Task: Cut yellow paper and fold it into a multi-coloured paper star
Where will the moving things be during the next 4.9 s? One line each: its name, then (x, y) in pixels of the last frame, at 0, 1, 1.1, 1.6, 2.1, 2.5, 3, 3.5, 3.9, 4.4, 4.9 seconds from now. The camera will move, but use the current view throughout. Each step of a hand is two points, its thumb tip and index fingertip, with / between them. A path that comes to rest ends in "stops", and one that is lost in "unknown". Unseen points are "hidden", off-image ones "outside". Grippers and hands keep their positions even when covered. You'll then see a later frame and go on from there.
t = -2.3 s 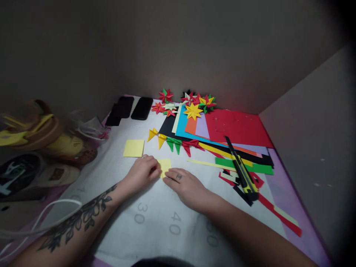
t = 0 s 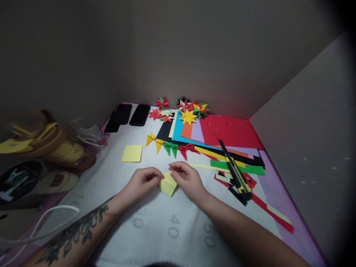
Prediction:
pale yellow origami paper: (169, 184) (169, 171) (169, 170) (169, 171) (171, 170) (171, 170) (171, 169) (171, 175) stops
left hand: (161, 177)/(162, 179) (158, 176)/(161, 173) (158, 175)/(160, 174) (159, 176)/(158, 178) (161, 175)/(156, 176) (162, 174)/(156, 175) (162, 174)/(156, 176) (161, 178)/(158, 180) (160, 178)/(159, 179) (161, 178)/(163, 177) (159, 178)/(162, 178)
right hand: (172, 173)/(170, 167) (173, 175)/(172, 173) (172, 177)/(173, 172) (172, 176)/(178, 177) (173, 174)/(181, 176) (173, 173)/(181, 176) (172, 173)/(178, 169) (171, 174)/(169, 172) (174, 172)/(172, 177) stops

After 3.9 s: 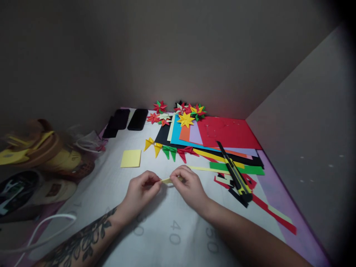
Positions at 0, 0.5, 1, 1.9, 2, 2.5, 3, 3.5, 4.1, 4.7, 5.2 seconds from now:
pale yellow origami paper: (169, 180) (169, 182) (169, 182) (169, 183) (170, 183) (163, 172) (165, 179) (164, 174) (163, 179) stops
left hand: (160, 183)/(159, 184) (161, 183)/(162, 182) (158, 183)/(161, 182) (161, 184)/(160, 189) (162, 184)/(161, 189) (153, 173)/(153, 176) (157, 180)/(160, 178) (159, 178)/(162, 172) (156, 185)/(165, 177) (157, 198)/(164, 195) (158, 199)/(165, 195)
right hand: (173, 176)/(171, 182) (174, 175)/(175, 181) (172, 176)/(172, 179) (168, 185)/(168, 180) (168, 186)/(167, 181) (180, 173)/(179, 169) (171, 180)/(169, 181) (171, 182)/(165, 183) (168, 185)/(163, 187) (170, 182)/(169, 184) (169, 177)/(169, 180)

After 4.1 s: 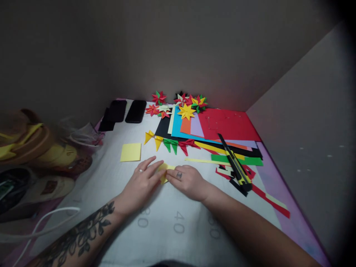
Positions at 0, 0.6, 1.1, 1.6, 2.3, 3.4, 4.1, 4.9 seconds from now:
left hand: (158, 179)/(167, 170) (159, 191)/(166, 188) (161, 192)/(167, 188) (160, 192)/(168, 186) (161, 192)/(170, 186) (159, 175)/(162, 177) (167, 172)/(165, 176) (168, 172)/(165, 174)
right hand: (171, 178)/(165, 180) (172, 175)/(171, 177) (170, 170)/(171, 173) (171, 170)/(170, 172) (175, 163)/(176, 161) (173, 184)/(165, 182) (173, 189)/(165, 188) (172, 190)/(163, 187)

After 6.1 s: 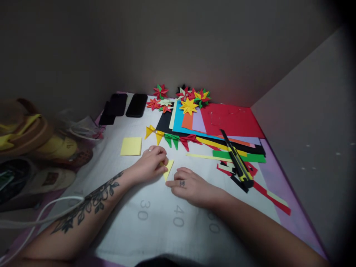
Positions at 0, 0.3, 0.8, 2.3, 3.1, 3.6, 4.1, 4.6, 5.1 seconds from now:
pale yellow origami paper: (169, 168) (169, 167) (173, 158) (168, 161) (169, 174) (169, 162) stops
left hand: (167, 168)/(166, 167) (168, 166)/(166, 168) (170, 161)/(168, 164) (176, 167)/(169, 157) (169, 170)/(171, 174) (172, 167)/(165, 165) (174, 168)/(166, 165) (177, 167)/(174, 168) (173, 162)/(172, 166)
right hand: (176, 188)/(174, 194) (185, 176)/(177, 178) (178, 168)/(180, 173) (179, 170)/(181, 174) (180, 174)/(180, 173) (179, 168)/(182, 170) (180, 167)/(178, 168) (180, 168)/(181, 166) (181, 164)/(186, 161)

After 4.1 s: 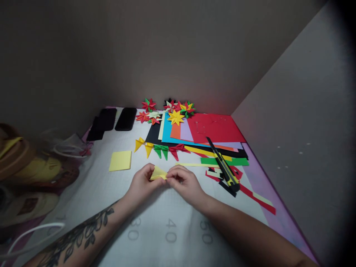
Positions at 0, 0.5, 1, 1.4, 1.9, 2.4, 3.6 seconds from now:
pale yellow origami paper: (159, 174) (158, 177) (158, 176) (160, 177) (159, 184) (160, 179) (159, 180)
left hand: (164, 180)/(156, 177) (166, 179)/(164, 180) (162, 174)/(162, 178) (160, 174)/(159, 175) (164, 176)/(163, 176) (163, 173)/(162, 174) (161, 174)/(160, 169)
right hand: (169, 179)/(167, 180) (170, 179)/(171, 178) (170, 175)/(175, 171) (173, 175)/(172, 173) (170, 181)/(165, 181) (169, 177)/(167, 178) (173, 173)/(176, 172)

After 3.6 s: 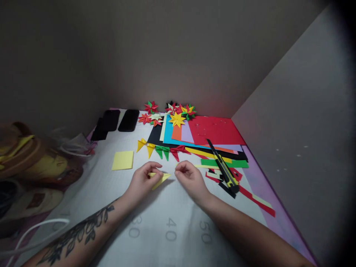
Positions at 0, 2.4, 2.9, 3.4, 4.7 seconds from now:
pale yellow origami paper: (160, 179) (157, 171) (156, 171) (154, 171) (163, 178)
left hand: (162, 173)/(161, 168) (161, 172)/(155, 164) (161, 174)/(155, 164) (159, 172)/(153, 165) (160, 177)/(164, 176)

